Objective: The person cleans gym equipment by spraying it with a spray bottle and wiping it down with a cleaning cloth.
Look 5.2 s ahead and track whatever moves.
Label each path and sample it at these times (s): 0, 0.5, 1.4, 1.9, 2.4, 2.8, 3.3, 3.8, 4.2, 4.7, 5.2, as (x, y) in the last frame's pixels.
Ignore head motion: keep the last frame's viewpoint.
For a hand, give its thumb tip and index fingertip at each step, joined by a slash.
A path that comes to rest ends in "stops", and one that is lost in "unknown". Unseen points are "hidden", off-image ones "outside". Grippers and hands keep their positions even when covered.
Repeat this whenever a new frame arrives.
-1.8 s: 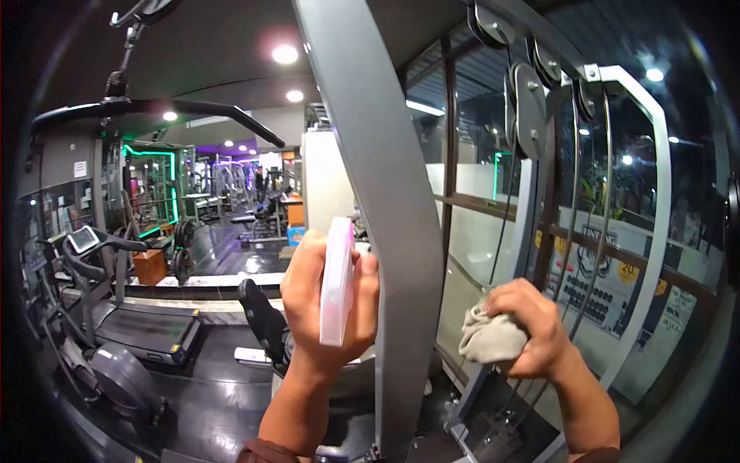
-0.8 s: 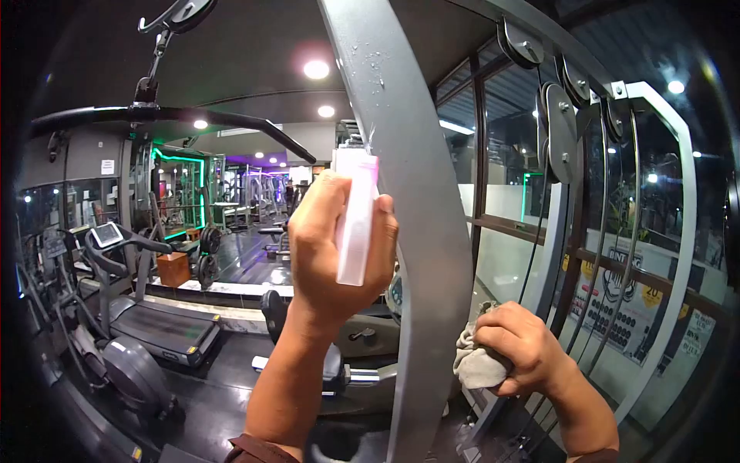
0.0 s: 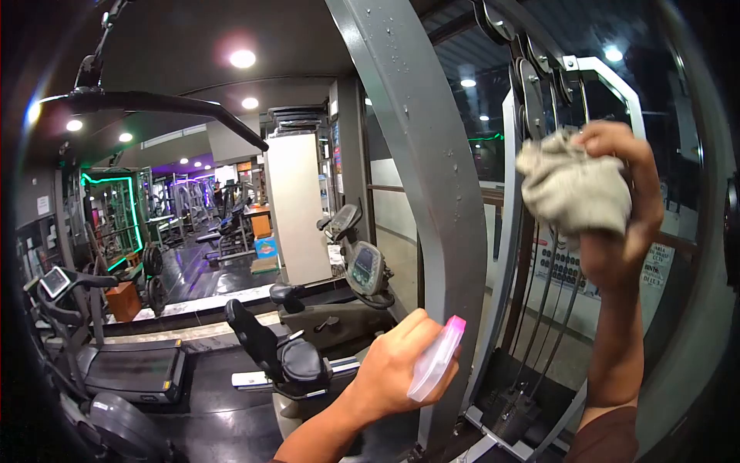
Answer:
clear spray bottle with pink nozzle: (436, 360) (316, 397) (307, 390) (346, 370) (335, 380) (350, 421) outside outside outside outside outside
beige cleaning cloth: (572, 188) (381, 2) (468, 316) (434, 134) (463, 356) (450, 186) (443, 425) (466, 303) (445, 449) (445, 430) (449, 412)
left hand: (451, 353)/(447, 341) (347, 391)/(343, 378) (333, 389)/(333, 379) (369, 364)/(368, 363) (355, 377)/(357, 373) (369, 417)/(368, 414) outside outside outside outside outside
right hand: (571, 195)/(589, 146) (382, 1)/outside (458, 326)/(458, 303) (439, 152)/(437, 115) (452, 365)/(462, 349) (452, 196)/(454, 174) (439, 437)/(432, 427) (460, 311)/(466, 299) (448, 453)/(444, 443) (457, 413)/(445, 412) (452, 212)/(461, 189)

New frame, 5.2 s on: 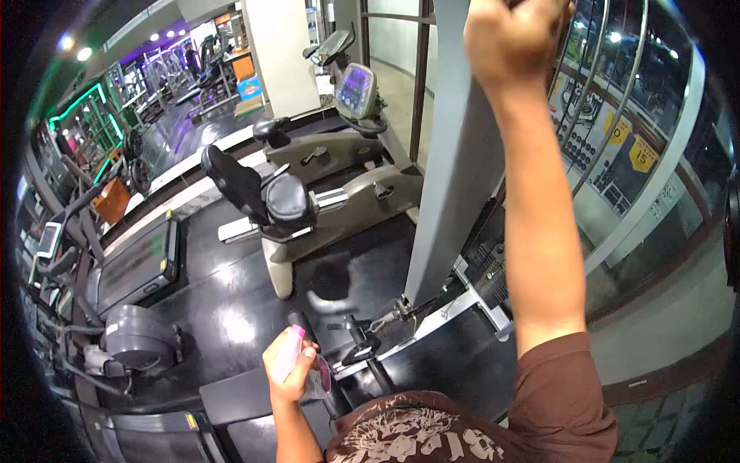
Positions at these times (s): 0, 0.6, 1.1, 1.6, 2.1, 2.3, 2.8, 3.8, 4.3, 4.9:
clear spray bottle with pink nozzle: (298, 360) (297, 359) (284, 353) (274, 332) (285, 319) (294, 308) (295, 307) (286, 326) (303, 331) (273, 341)
beige cleaning cloth: (443, 270) (462, 230) hidden hidden outside hidden (508, 63) hidden outside (500, 124)
left hand: (310, 350)/(309, 346) (314, 352)/(312, 341) (314, 349)/(303, 327) (302, 321)/(293, 297) (308, 308)/(302, 287) (318, 299)/(312, 277) (319, 297)/(310, 272) (312, 315)/(302, 291) (330, 321)/(318, 293) (299, 333)/(290, 309)
right hand: outside (455, 231)/(474, 217) unknown

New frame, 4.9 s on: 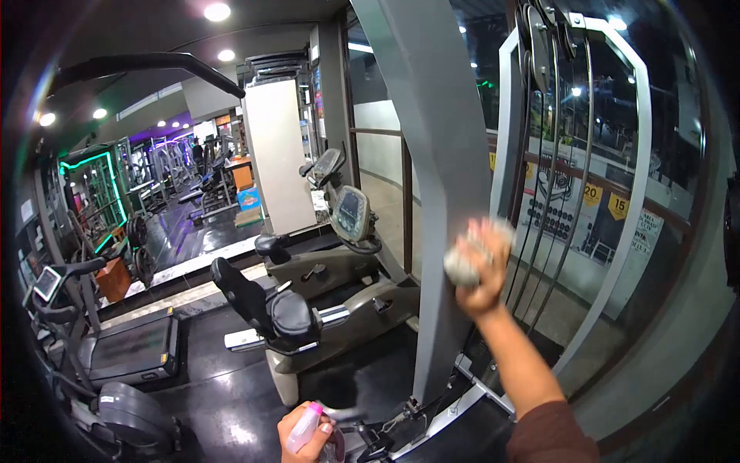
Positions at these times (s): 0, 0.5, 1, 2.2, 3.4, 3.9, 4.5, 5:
clear spray bottle with pink nozzle: (309, 431) (299, 438) (274, 452) hidden outside outside outside outside
beige cleaning cloth: (468, 260) (475, 223) (448, 357) hidden outside outside outside outside
left hand: (332, 423)/(322, 406) (319, 435)/(316, 431) (287, 448)/(285, 445) unknown
right hand: (458, 269)/(459, 241) (478, 233)/(475, 192) (448, 363)/(450, 343) unknown

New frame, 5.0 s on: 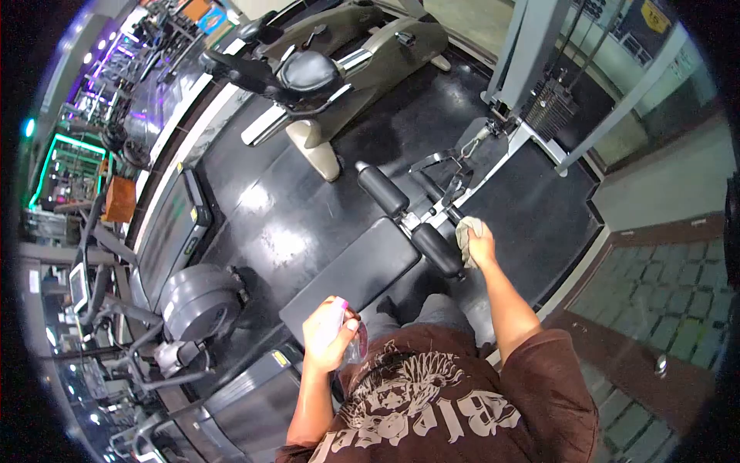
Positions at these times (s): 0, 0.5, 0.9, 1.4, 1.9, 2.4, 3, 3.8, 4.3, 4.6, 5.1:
clear spray bottle with pink nozzle: (341, 328) (349, 300) (377, 273) (387, 267) (373, 259) (387, 261) (382, 259) stops
beige cleaning cloth: (466, 237) (442, 241) (441, 240) (442, 240) (440, 242) (418, 231) (413, 233) (439, 264) (438, 250) (427, 234) (434, 263)
left hand: (354, 322)/(351, 316) (359, 303)/(355, 302) (388, 275)/(382, 277) (395, 268)/(392, 267) (383, 257)/(380, 255) (394, 261)/(387, 255) (390, 258)/(383, 256) stops
right hand: (470, 227)/(472, 221) (441, 249)/(453, 238) (444, 249)/(450, 240) (446, 248)/(451, 240) (438, 247)/(449, 239) (423, 241)/(421, 231) (422, 245)/(414, 236) (442, 273)/(437, 262) (440, 260)/(437, 248) (429, 244)/(430, 232) (437, 272)/(431, 258)

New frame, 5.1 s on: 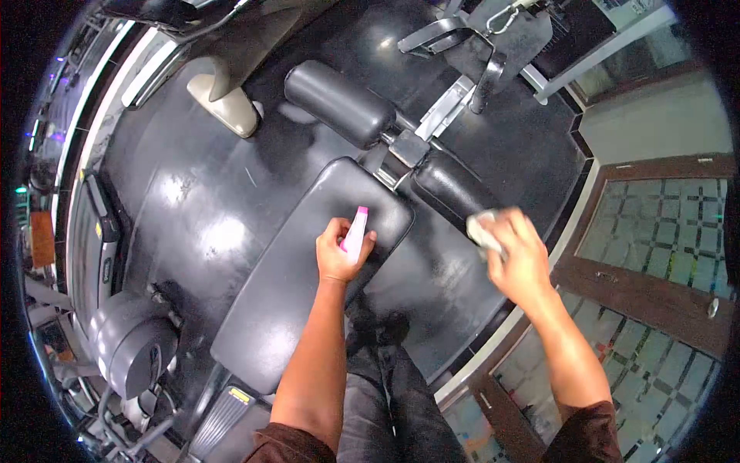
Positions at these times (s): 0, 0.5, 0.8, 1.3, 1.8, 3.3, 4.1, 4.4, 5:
clear spray bottle with pink nozzle: (355, 235) (353, 235) (356, 234) (359, 232) (360, 231) (359, 236) (361, 232) (360, 231) (263, 314)
beige cleaning cloth: (486, 229) (512, 229) (445, 155) (506, 182) (503, 178) (467, 167) (501, 197) (440, 338) (335, 340)
left hand: (372, 233)/(351, 232) (371, 231)/(354, 232) (375, 232)/(357, 232) (376, 230)/(358, 230) (379, 229)/(360, 228) (377, 234)/(358, 234) (380, 231)/(359, 228) (376, 236)/(361, 225) (277, 318)/(268, 315)
right hand: (493, 247)/(481, 220) (513, 241)/(509, 216) (453, 182)/(448, 157) (506, 185)/(504, 176) (504, 187)/(500, 178) (452, 153)/(460, 168) (496, 209)/(503, 208) (439, 344)/(445, 343) (333, 344)/(342, 344)

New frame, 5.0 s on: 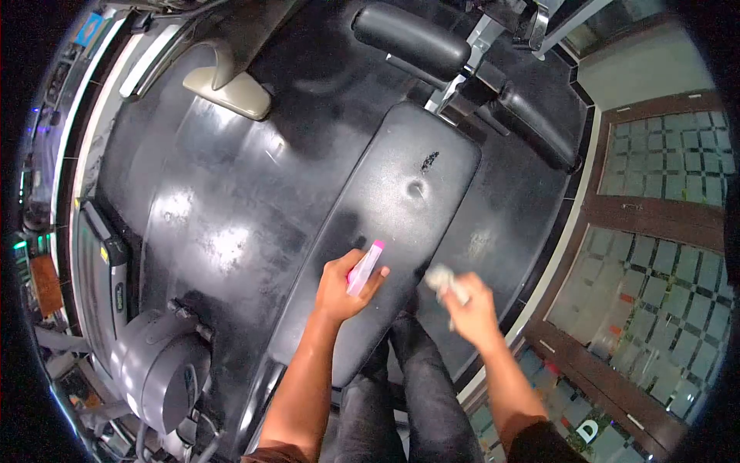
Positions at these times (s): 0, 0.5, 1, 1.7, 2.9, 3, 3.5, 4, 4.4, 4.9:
clear spray bottle with pink nozzle: (364, 269) (364, 254) (367, 249) (371, 245) (296, 303) (297, 303) (307, 301) (304, 293) (300, 289) (255, 350)
beige cleaning cloth: (445, 285) (393, 223) (417, 224) (424, 280) (347, 223) (350, 299) (387, 146) (430, 133) (358, 334) (352, 225)
left hand: (386, 268)/(370, 269) (382, 258)/(371, 249) (386, 253)/(372, 242) (390, 249)/(373, 243) (313, 295)/(306, 289) (314, 296)/(306, 291) (324, 293)/(314, 288) (320, 286)/(313, 280) (319, 285)/(312, 279) (268, 345)/(271, 338)
right hand: (445, 289)/(453, 287) (399, 232)/(402, 216) (424, 241)/(425, 232) (425, 289)/(422, 275) (363, 235)/(359, 226) (364, 302)/(355, 297) (385, 174)/(381, 157) (435, 160)/(424, 144) (369, 347)/(357, 339) (348, 256)/(350, 239)

